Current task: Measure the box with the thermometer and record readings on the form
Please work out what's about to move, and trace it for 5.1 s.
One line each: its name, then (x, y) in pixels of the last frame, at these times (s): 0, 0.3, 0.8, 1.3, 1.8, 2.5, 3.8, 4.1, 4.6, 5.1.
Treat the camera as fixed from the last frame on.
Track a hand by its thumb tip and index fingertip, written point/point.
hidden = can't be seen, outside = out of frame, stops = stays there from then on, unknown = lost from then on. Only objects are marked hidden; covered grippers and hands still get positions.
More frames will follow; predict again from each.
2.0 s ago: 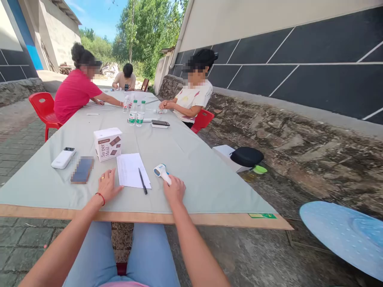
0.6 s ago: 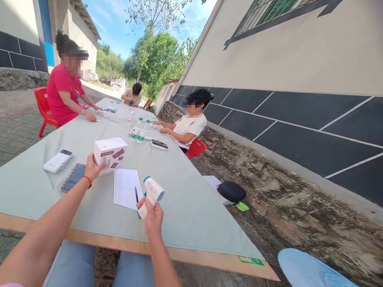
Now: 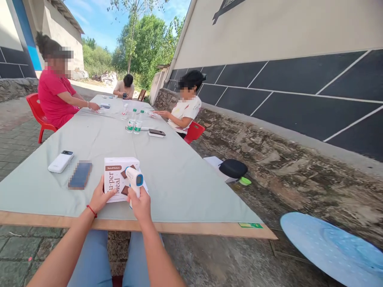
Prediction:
right hand: (131, 187)/(129, 189) (127, 187)/(127, 186) (127, 191)/(127, 189) (127, 190)/(123, 189) (136, 188)/(133, 199) (129, 187)/(126, 196) stops

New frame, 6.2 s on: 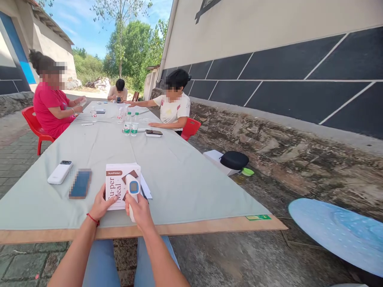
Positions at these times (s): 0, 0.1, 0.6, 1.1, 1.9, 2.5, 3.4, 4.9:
white and brown Super Meal box: (122, 186) (122, 186) (122, 185) (111, 160) (116, 159) stops
white and blue infrared thermometer: (133, 191) (133, 191) (133, 193) (164, 188) (166, 182) (168, 189) stops
black pen: (144, 195) (144, 195) (144, 195) (144, 195) (144, 195) (144, 191) (150, 201) (144, 203)
white paper form: (146, 188) (146, 188) (146, 188) (146, 188) (146, 188) (146, 188) (130, 192) (134, 193)
left hand: (118, 196)/(114, 184) (118, 197)/(114, 183) (117, 196)/(113, 183) (107, 172)/(99, 166) (111, 179)/(100, 168) (133, 202)/(131, 189) (124, 208)/(126, 212) (129, 213)/(128, 214)
right hand: (126, 193)/(126, 198) (126, 194)/(126, 199) (125, 196)/(126, 200) (152, 195)/(151, 199) (166, 189)/(169, 182) (145, 192)/(148, 187) (150, 195)/(146, 189) (134, 205)/(134, 208)

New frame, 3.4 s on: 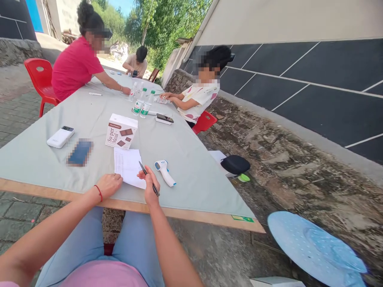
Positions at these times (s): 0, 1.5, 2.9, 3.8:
black pen: (149, 179) (136, 180) stops
right hand: (147, 174)/(143, 168) (128, 181)/(128, 183) stops

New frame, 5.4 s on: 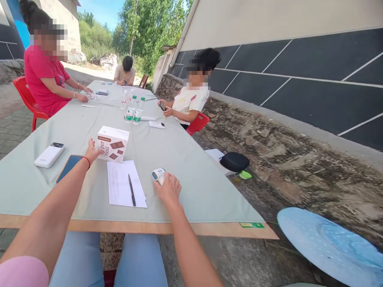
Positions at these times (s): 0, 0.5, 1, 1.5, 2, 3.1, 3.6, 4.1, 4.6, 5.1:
white and brown Super Meal box: (112, 144) (112, 143) (105, 173) (105, 175) (105, 176) (103, 176) (105, 153) (110, 135) (111, 142) (111, 142)
white and blue infrared thermometer: (159, 176) (159, 175) (125, 209) (114, 209) (111, 209) (115, 210) (186, 203) (197, 197) (162, 179) (161, 189)
left hand: (105, 152)/(96, 138) (109, 151)/(100, 142) (94, 174)/(96, 169) (98, 182)/(96, 169) (98, 183)/(96, 170) (96, 182)/(96, 172) (99, 163)/(95, 159) (103, 146)/(94, 140) (109, 186)/(108, 175) (114, 198)/(112, 182)
right hand: (158, 181)/(163, 173) (158, 181)/(159, 179) (118, 208)/(117, 216) (108, 208)/(109, 214) (106, 209)/(106, 215) (111, 212)/(110, 216) (168, 203)/(161, 206) (180, 202)/(175, 204) (159, 186)/(163, 177) (132, 187)/(135, 182)

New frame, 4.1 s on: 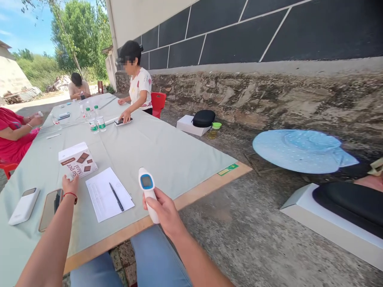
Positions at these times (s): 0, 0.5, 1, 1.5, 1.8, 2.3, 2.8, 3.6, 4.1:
white and brown Super Meal box: (78, 162) (80, 169) stops
white and blue infrared thermometer: (148, 190) (138, 178) (141, 188) stops
black pen: (117, 197) (117, 197) (117, 204) (120, 210) (122, 221) (122, 215) stops
left hand: (78, 175)/(68, 173) (97, 211)/(93, 200) (107, 219)/(99, 205) (109, 221)/(105, 210) (110, 222)/(104, 207) stops
right hand: (146, 198)/(145, 201) (141, 186)/(142, 175) (120, 199)/(121, 193) (120, 207)/(122, 197) (117, 214)/(116, 210) (114, 219)/(116, 219) stops

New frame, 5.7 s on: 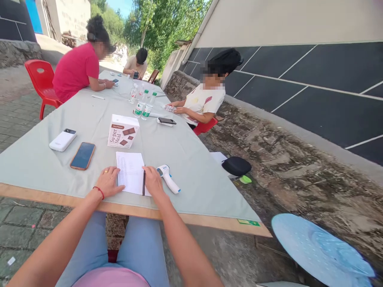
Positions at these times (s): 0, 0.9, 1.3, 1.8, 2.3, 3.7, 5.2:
white and brown Super Meal box: (123, 132) (118, 135) (114, 137) (110, 163) (111, 164) (109, 162) (120, 127)
white and blue infrared thermometer: (168, 178) (164, 169) (172, 170) (130, 181) (124, 172) (141, 173) (176, 177)
right hand: (148, 174)/(140, 169) (161, 177)/(165, 173) (164, 172)/(161, 173) (125, 182)/(122, 185) (118, 174)/(118, 182) (132, 177)/(127, 179) (145, 172)/(147, 168)

